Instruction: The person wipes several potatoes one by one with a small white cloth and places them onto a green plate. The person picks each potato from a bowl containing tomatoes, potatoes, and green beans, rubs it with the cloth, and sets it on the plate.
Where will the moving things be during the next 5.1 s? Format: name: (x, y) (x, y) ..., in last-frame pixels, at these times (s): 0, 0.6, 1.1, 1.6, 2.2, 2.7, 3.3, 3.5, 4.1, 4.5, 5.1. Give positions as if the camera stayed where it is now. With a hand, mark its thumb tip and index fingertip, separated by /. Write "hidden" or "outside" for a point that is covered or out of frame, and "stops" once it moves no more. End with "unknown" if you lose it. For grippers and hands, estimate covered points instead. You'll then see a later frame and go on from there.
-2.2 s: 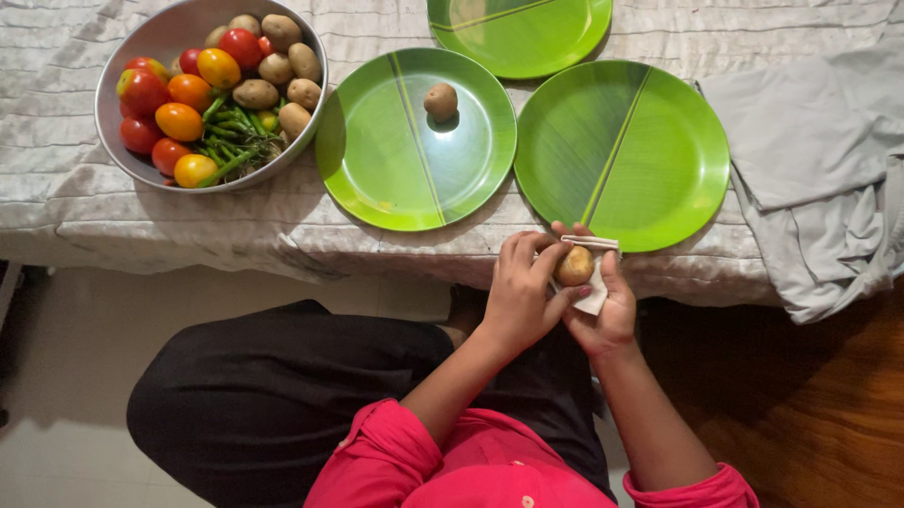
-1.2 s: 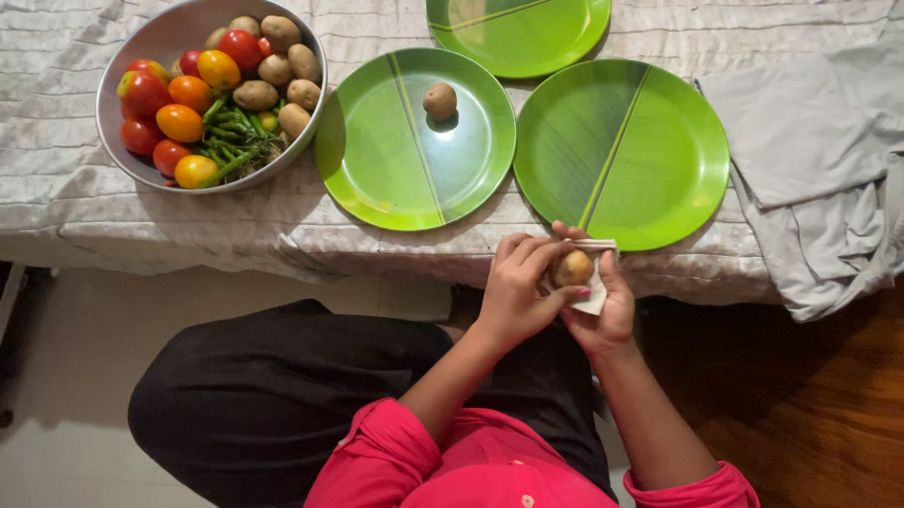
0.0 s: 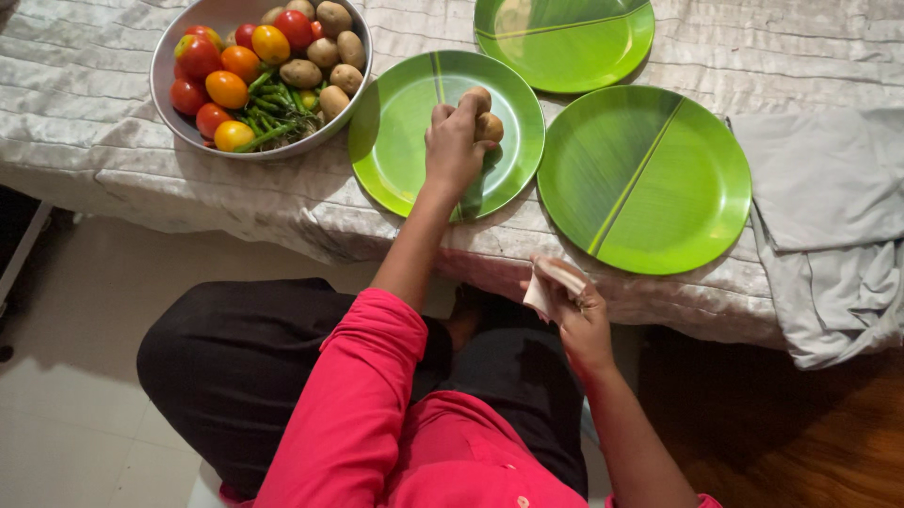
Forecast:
small white cloth: (545, 288) (566, 288) (572, 284) (558, 285) (541, 294) (542, 295) (548, 294) (553, 299) (619, 277) (595, 240) (570, 275)
round brown potato: (487, 128) (488, 121) (506, 121) (492, 137) stops
round brown potato: (477, 100) (487, 95) (511, 95) (500, 106) stops
oval tan potato: (322, 52) (322, 52) (322, 52) (322, 52) hidden hidden (312, 13) outside (599, 280) (573, 243) (567, 258)
left hand: (489, 144)/(480, 105) (510, 138)/(477, 67) (528, 142)/(511, 74) (507, 118)/(492, 54) (326, 58)/(325, 39) (326, 51)/(319, 38) (320, 39)/outside outside (593, 304)/(603, 254) (579, 266)/(575, 220) (559, 279)/(571, 234)
right hand: (547, 294)/(547, 262) (578, 285)/(566, 273) (585, 283)/(576, 266) (583, 278)/(560, 260) (537, 299)/(548, 256) (539, 301)/(536, 283) (549, 295)/(543, 269) (571, 283)/(551, 262) (625, 274)/(606, 249) (601, 245)/(584, 220) (593, 259)/(573, 231)

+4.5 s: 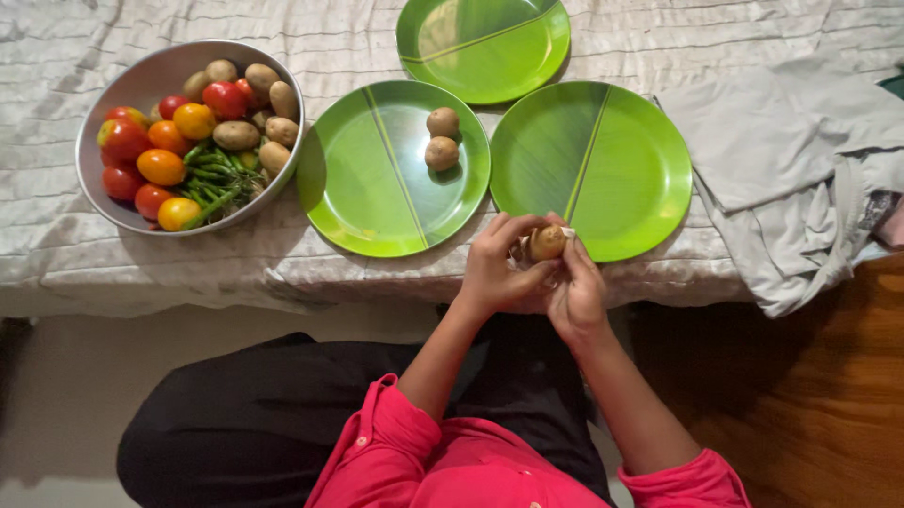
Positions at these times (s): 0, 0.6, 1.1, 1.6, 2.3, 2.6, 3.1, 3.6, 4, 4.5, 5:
small white cloth: (566, 234) (551, 272) (548, 271) (569, 250) (564, 254) (568, 257) (556, 278) (561, 260) (554, 284) (556, 251) (558, 287)
oval tan potato: (547, 243) (544, 258) (540, 249) (556, 256) (549, 261) (556, 264) (543, 258) (548, 264) (547, 260) stops
left hand: (557, 263)/(543, 221) (541, 280)/(542, 235) (542, 271)/(539, 229) (557, 282)/(555, 237) (548, 282)/(551, 238) (551, 281)/(564, 240) (544, 282)/(545, 235) (545, 283)/(551, 250) (543, 287)/(547, 238) (545, 255)/(544, 241) (550, 282)/(549, 231)
right hand: (573, 238)/(552, 217) (569, 252)/(544, 229) (562, 260)/(544, 238) (578, 256)/(556, 233) (570, 248)/(547, 237) (556, 265)/(547, 236) (566, 257)/(546, 245) (542, 268)/(537, 248) (566, 263)/(544, 244) (561, 261)/(545, 245) (570, 253)/(544, 242)

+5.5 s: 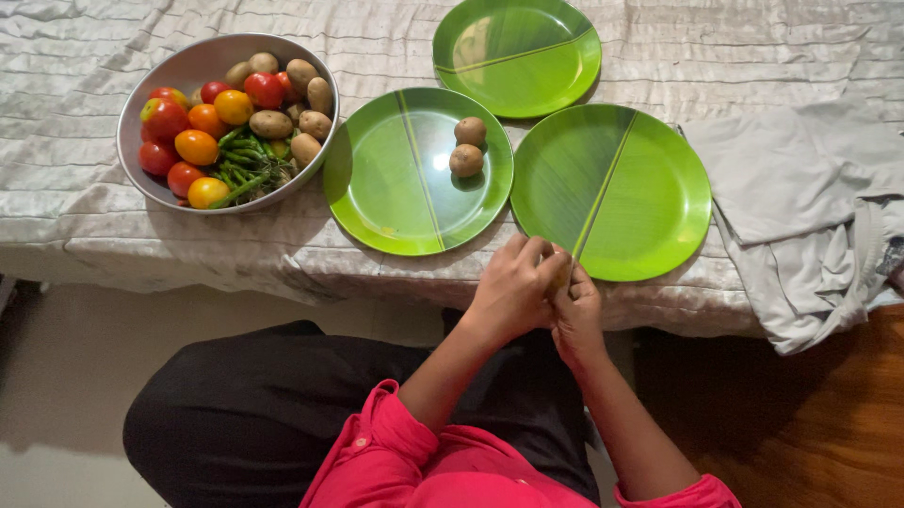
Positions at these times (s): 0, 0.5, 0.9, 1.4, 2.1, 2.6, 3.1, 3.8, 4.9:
small white cloth: (571, 272) (554, 300) hidden hidden (468, 231) (394, 239) (421, 246) (427, 257) (457, 297)
oval tan potato: (558, 271) (551, 271) (553, 272) (548, 275) (482, 235) (384, 233) (401, 267) (412, 268) (434, 287)
left hand: (552, 291)/(562, 260) (547, 295)/(561, 244) (550, 277)/(562, 251) (547, 286)/(552, 250) (472, 259)/(489, 207) (392, 259)/(389, 209) (395, 289)/(396, 233) (410, 299)/(404, 234) (417, 309)/(428, 257)
right hand: (556, 276)/(553, 251) (569, 272)/(546, 258) (568, 272)/(549, 257) (548, 279)/(546, 278) (501, 247)/(490, 235) (395, 260)/(398, 233) (425, 258)/(425, 234) (406, 269)/(424, 239) (469, 272)/(459, 263)

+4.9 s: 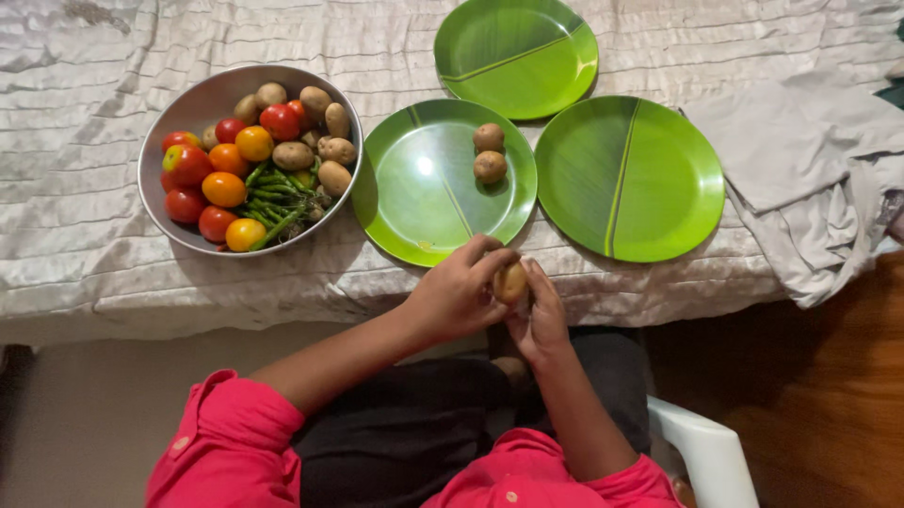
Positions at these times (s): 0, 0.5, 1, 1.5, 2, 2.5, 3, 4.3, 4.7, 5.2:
small white cloth: (523, 289) (533, 279) (543, 270) (553, 262) (603, 280) (594, 277) (542, 273) (503, 193) (502, 213) (499, 213)
oval tan potato: (510, 282) (510, 290) (497, 248) (540, 273) (617, 287) (608, 276) (555, 284) (494, 196) (491, 199) (491, 208)
left hand: (509, 304)/(515, 253) (508, 315)/(515, 264) (489, 266)/(494, 223) (502, 316)/(505, 273) (459, 355)/(466, 307) (480, 310)/(467, 283) (527, 277)/(526, 262) (496, 218)/(496, 173) (498, 222)/(500, 169) (494, 228)/(489, 187)
right hand: (531, 263)/(518, 257) (536, 274)/(522, 247) (488, 245)/(501, 204) (526, 276)/(540, 250) (621, 312)/(594, 291) (612, 297)/(590, 282) (558, 301)/(530, 271) (484, 203)/(483, 168) (508, 185)/(480, 179) (506, 194)/(485, 182)

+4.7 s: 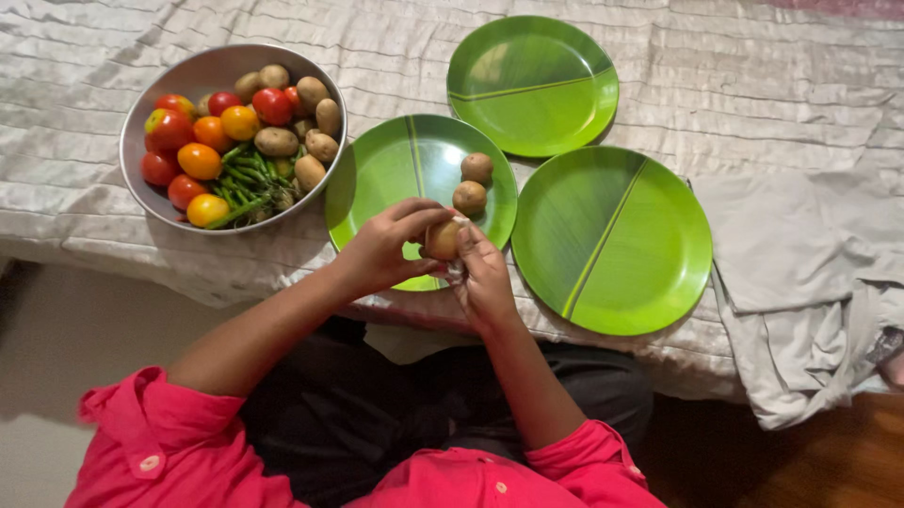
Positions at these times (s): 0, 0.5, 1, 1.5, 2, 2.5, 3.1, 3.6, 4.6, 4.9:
small white cloth: (458, 254) (454, 253) (455, 249) (467, 275) (460, 271) (459, 278) (459, 279) (457, 266) (456, 265) (456, 272)
oval tan potato: (444, 240) (442, 249) (441, 256) (449, 251) (444, 258) (449, 252) (441, 252) (448, 259) (441, 240) (446, 252)
left hand: (442, 268)/(453, 213) (436, 274)/(440, 229) (434, 283)/(438, 238) (446, 281)/(441, 226) (432, 277)/(459, 259) (436, 270)/(445, 236) (444, 276)/(431, 236) (439, 278)/(451, 234) (430, 261)/(446, 223) (437, 272)/(459, 226)
right hand: (468, 227)/(445, 211) (464, 236)/(449, 216) (431, 260)/(445, 214) (477, 236)/(445, 221) (472, 229)/(438, 221) (482, 242)/(441, 224) (474, 237)/(443, 228) (460, 248)/(438, 229) (468, 235)/(448, 224) (468, 240)/(446, 230)

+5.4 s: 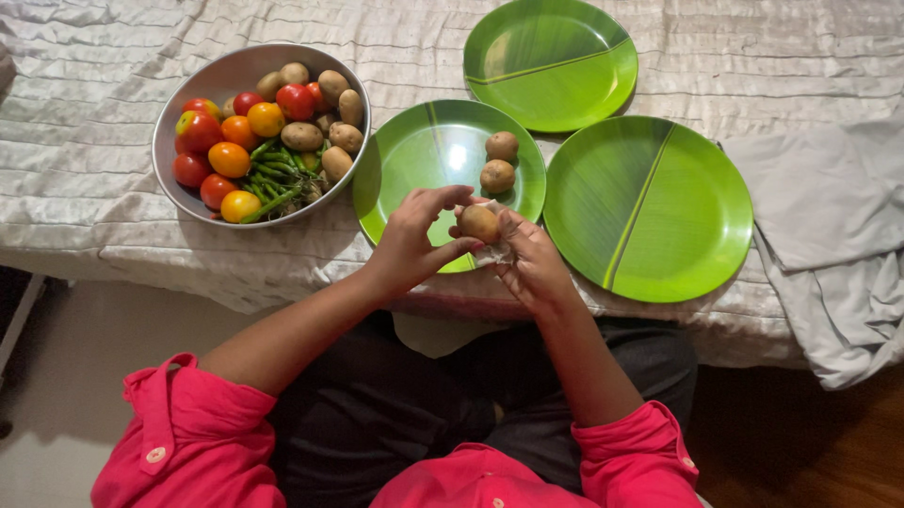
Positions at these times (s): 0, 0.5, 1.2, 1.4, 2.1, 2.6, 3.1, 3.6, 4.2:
small white cloth: (493, 247) (496, 247) (491, 251) (494, 250) (505, 211) (495, 194) (493, 230) (489, 218) (490, 232)
oval tan potato: (477, 223) (474, 223) (480, 225) (481, 223) (496, 224) (491, 215) (480, 203) (490, 218) (474, 208)
left hand: (475, 247)/(468, 194) (473, 244)/(465, 204) (476, 248)/(472, 207) (477, 244)/(471, 203) (494, 254)/(493, 216) (486, 243)/(484, 195) (476, 231)/(472, 187) (483, 245)/(491, 198) (479, 232)/(475, 184)
right hand: (510, 208)/(473, 202) (508, 208)/(479, 203) (509, 210)/(471, 207) (511, 210)/(478, 207) (525, 208)/(502, 197) (492, 226)/(491, 183) (504, 212)/(487, 191) (507, 209)/(482, 192) (498, 207)/(482, 197)

